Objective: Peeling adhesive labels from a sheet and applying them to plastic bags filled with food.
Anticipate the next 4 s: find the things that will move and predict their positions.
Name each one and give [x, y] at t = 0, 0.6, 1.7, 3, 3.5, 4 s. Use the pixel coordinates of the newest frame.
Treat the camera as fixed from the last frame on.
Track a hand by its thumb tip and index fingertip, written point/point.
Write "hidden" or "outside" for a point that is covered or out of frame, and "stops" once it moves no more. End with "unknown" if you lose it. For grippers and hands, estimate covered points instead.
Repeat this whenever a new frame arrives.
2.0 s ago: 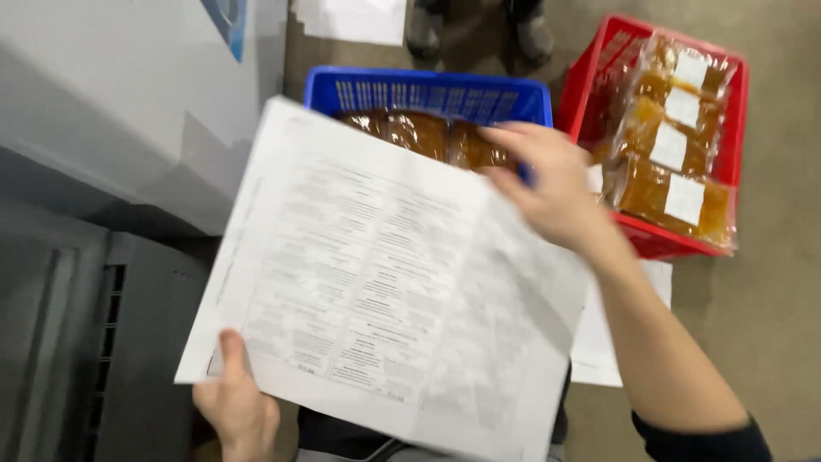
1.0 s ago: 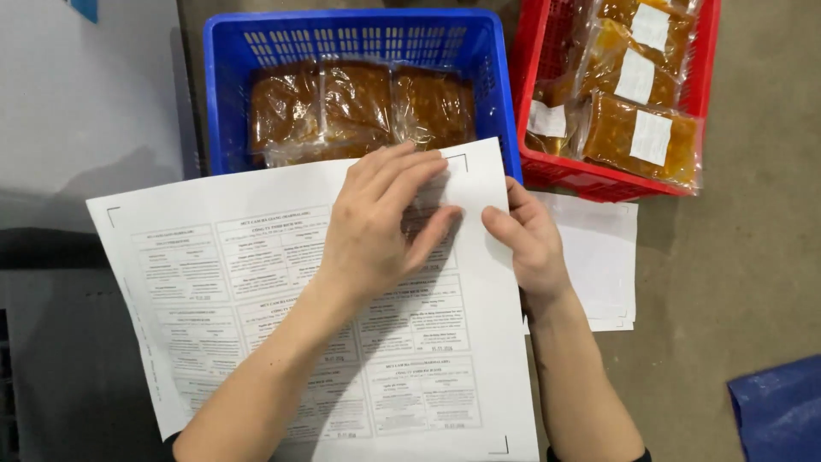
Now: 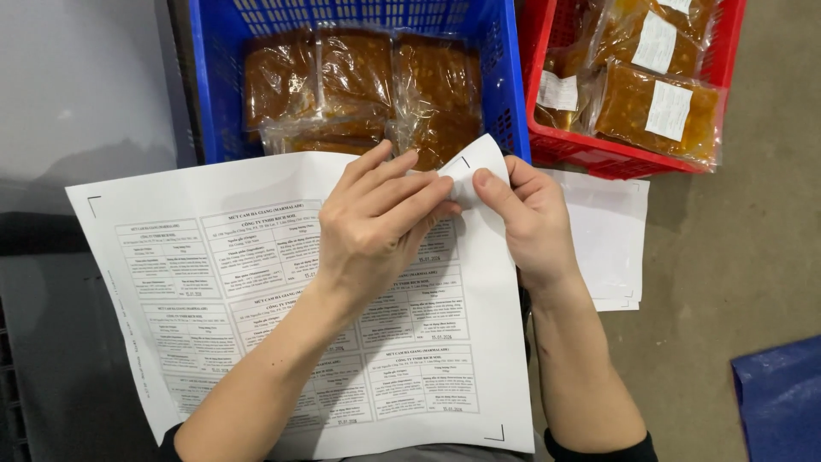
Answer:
white sheet of printed labels: [305, 314] [307, 326] [314, 326] [331, 326] [336, 298] [347, 314]
white printed adhesive label: [404, 231] [403, 235] [406, 234] [449, 231] [276, 273] [196, 201]
clear bag of orange marmalade: [436, 139] [436, 139] [436, 139] [436, 139] [436, 139] [431, 121]
left hand: [457, 200]/[449, 184] [455, 202]/[438, 189] [455, 200]/[446, 195] [442, 235]/[427, 233] [177, 345]/[214, 328] [82, 232]/[100, 213]
right hand: [480, 175]/[477, 184] [476, 182]/[473, 192] [484, 178]/[467, 167] [488, 179]/[484, 179] [497, 207]/[491, 204] [407, 100]/[396, 95]

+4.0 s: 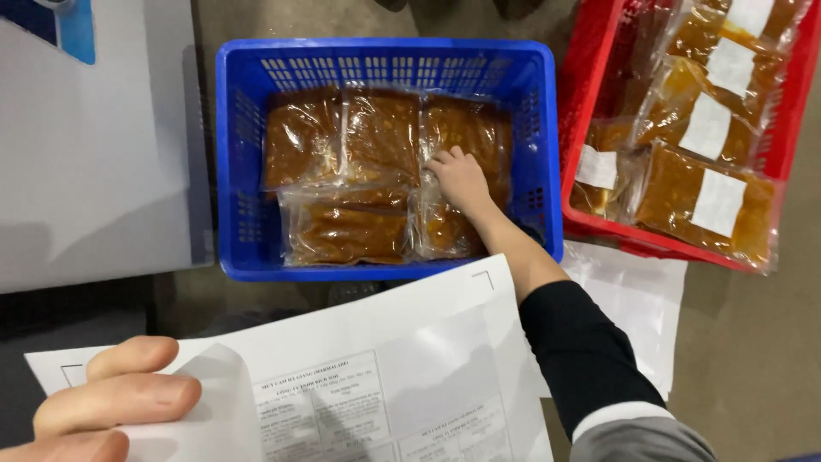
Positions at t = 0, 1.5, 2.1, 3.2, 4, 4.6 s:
white printed adhesive label: [199, 411] outside outside outside outside outside
clear bag of orange marmalade: [462, 208] hidden outside outside [428, 393] [387, 435]

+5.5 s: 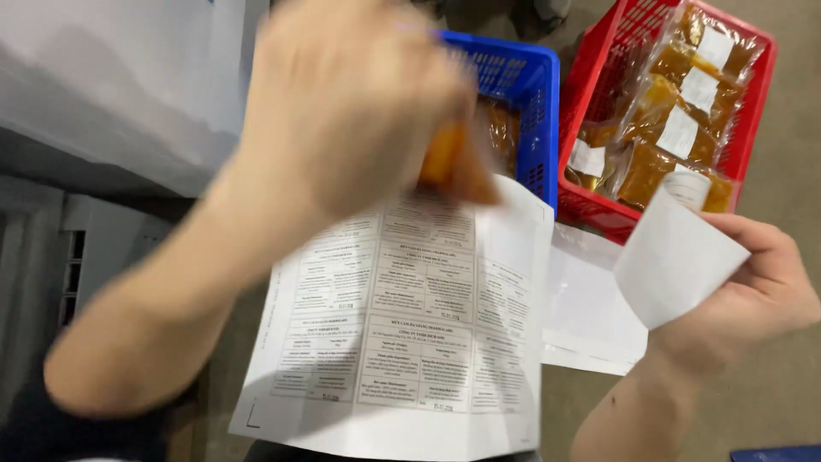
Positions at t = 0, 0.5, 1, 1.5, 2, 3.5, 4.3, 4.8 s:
white printed adhesive label: [676, 254] [664, 274] [562, 300] [443, 314] [428, 282] [426, 273] [426, 271] [421, 276]
clear bag of orange marmalade: [452, 157] [476, 209] [420, 278] [417, 276] [417, 276] [423, 274] [421, 273] [421, 280]
left hand: [427, 66]/[411, 93] [495, 227]/[477, 238] [456, 401]/[443, 383] [411, 322]/[417, 310] [392, 269]/[375, 236] [428, 312]/[371, 226] [428, 294]/[429, 238] [375, 275]/[340, 224]
right hand: [684, 219]/[704, 217] [664, 233]/[685, 232] [555, 257]/[573, 268] [486, 281]/[501, 323] [475, 272]/[483, 277] [441, 325]/[476, 249] [421, 335]/[436, 254] [441, 337]/[470, 261]

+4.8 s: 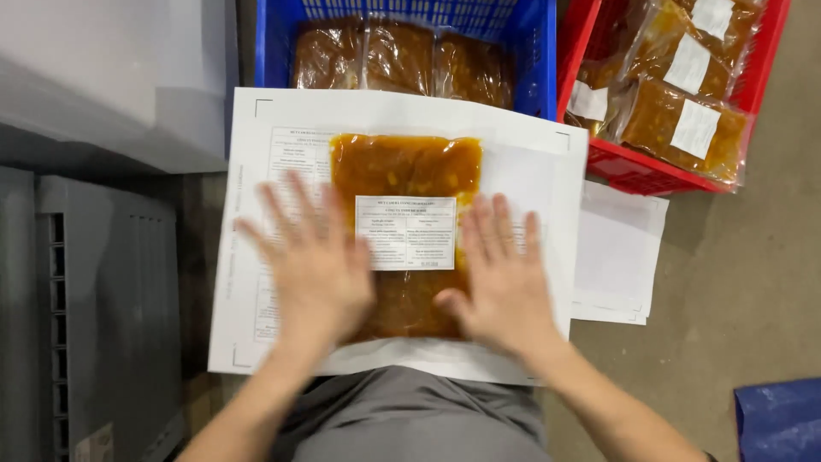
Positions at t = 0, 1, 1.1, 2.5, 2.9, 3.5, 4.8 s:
white sheet of printed labels: [398, 237] [398, 237] [398, 237] hidden hidden [371, 236] [371, 234]
white printed adhesive label: [405, 234] [406, 239] [411, 258] [693, 121] [693, 129] stops
clear bag of orange marmalade: [405, 237] [404, 246] [409, 259] [681, 130] stops
crumpled labeled bag of marmalade: [590, 100] [590, 100] [590, 100] [590, 100] [596, 78] [602, 79] [572, 96]
left hand: [357, 236]/[315, 185] [349, 179]/[340, 190] [340, 201]/[337, 223] unknown
right hand: [429, 294]/[456, 214] [474, 180]/[479, 167] [480, 227]/[485, 220] [664, 114]/[680, 106] [584, 116]/[580, 113] [580, 103]/[580, 112] [586, 129]/[631, 78]

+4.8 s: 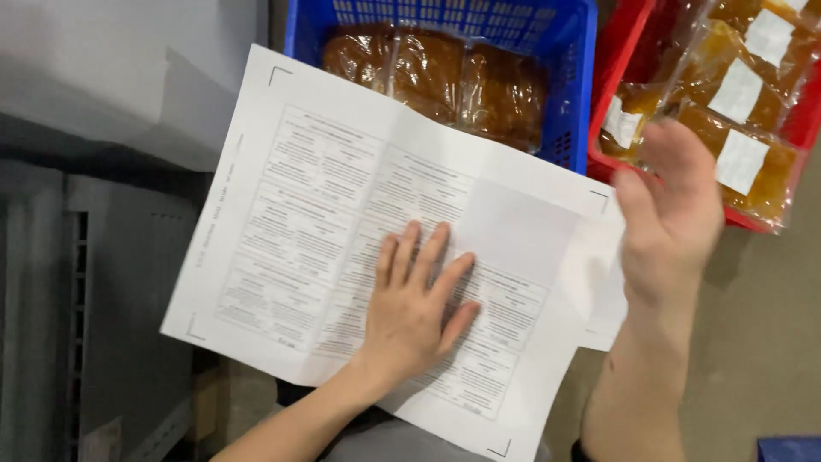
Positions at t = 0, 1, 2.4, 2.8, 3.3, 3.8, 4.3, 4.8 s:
white sheet of printed labels: [391, 257] [381, 279] [383, 274] [382, 274] [374, 235] [370, 260] [360, 255] [361, 257]
left hand: [478, 301]/[467, 257] [382, 158]/[372, 147] [385, 155]/[372, 139] [385, 154]/[374, 137] [440, 190]/[426, 160] [437, 232]/[435, 189] [426, 220]/[437, 198] [427, 220]/[437, 198]
right hand: [629, 170]/[686, 121] [382, 123]/[404, 145] [382, 114]/[405, 133] [388, 113]/[411, 131] [445, 141]/[432, 144] [466, 232]/[460, 206] [448, 228]/[446, 220] [450, 228]/[450, 227]

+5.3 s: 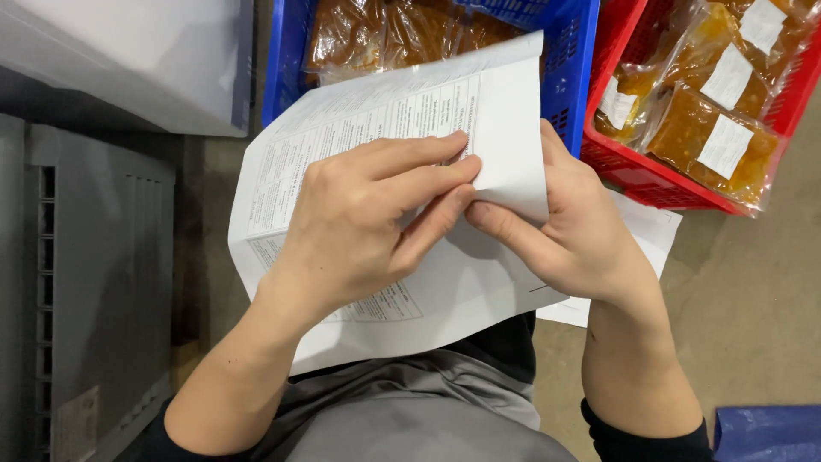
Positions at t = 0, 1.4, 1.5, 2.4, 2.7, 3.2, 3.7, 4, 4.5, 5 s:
white sheet of printed labels: [391, 212] [392, 206] [392, 201] [390, 213] [370, 204] [412, 161] [436, 160] [485, 163] [499, 162] [494, 162]
left hand: [466, 190]/[472, 171] [465, 188]/[468, 172] [462, 188]/[466, 172] [452, 193]/[464, 196] [442, 183]/[459, 175] [458, 244]/[450, 201] [448, 222]/[454, 193] [454, 218]/[461, 204] [454, 210]/[465, 201] [445, 235]/[459, 227]
right hand: [476, 205]/[464, 168] [483, 196]/[467, 167] [485, 196]/[468, 162] [472, 221]/[455, 172] [492, 170]/[471, 184] [489, 212]/[477, 169] [480, 225]/[492, 176] [478, 217]/[474, 205] [486, 213]/[485, 187] [489, 231]/[493, 182]

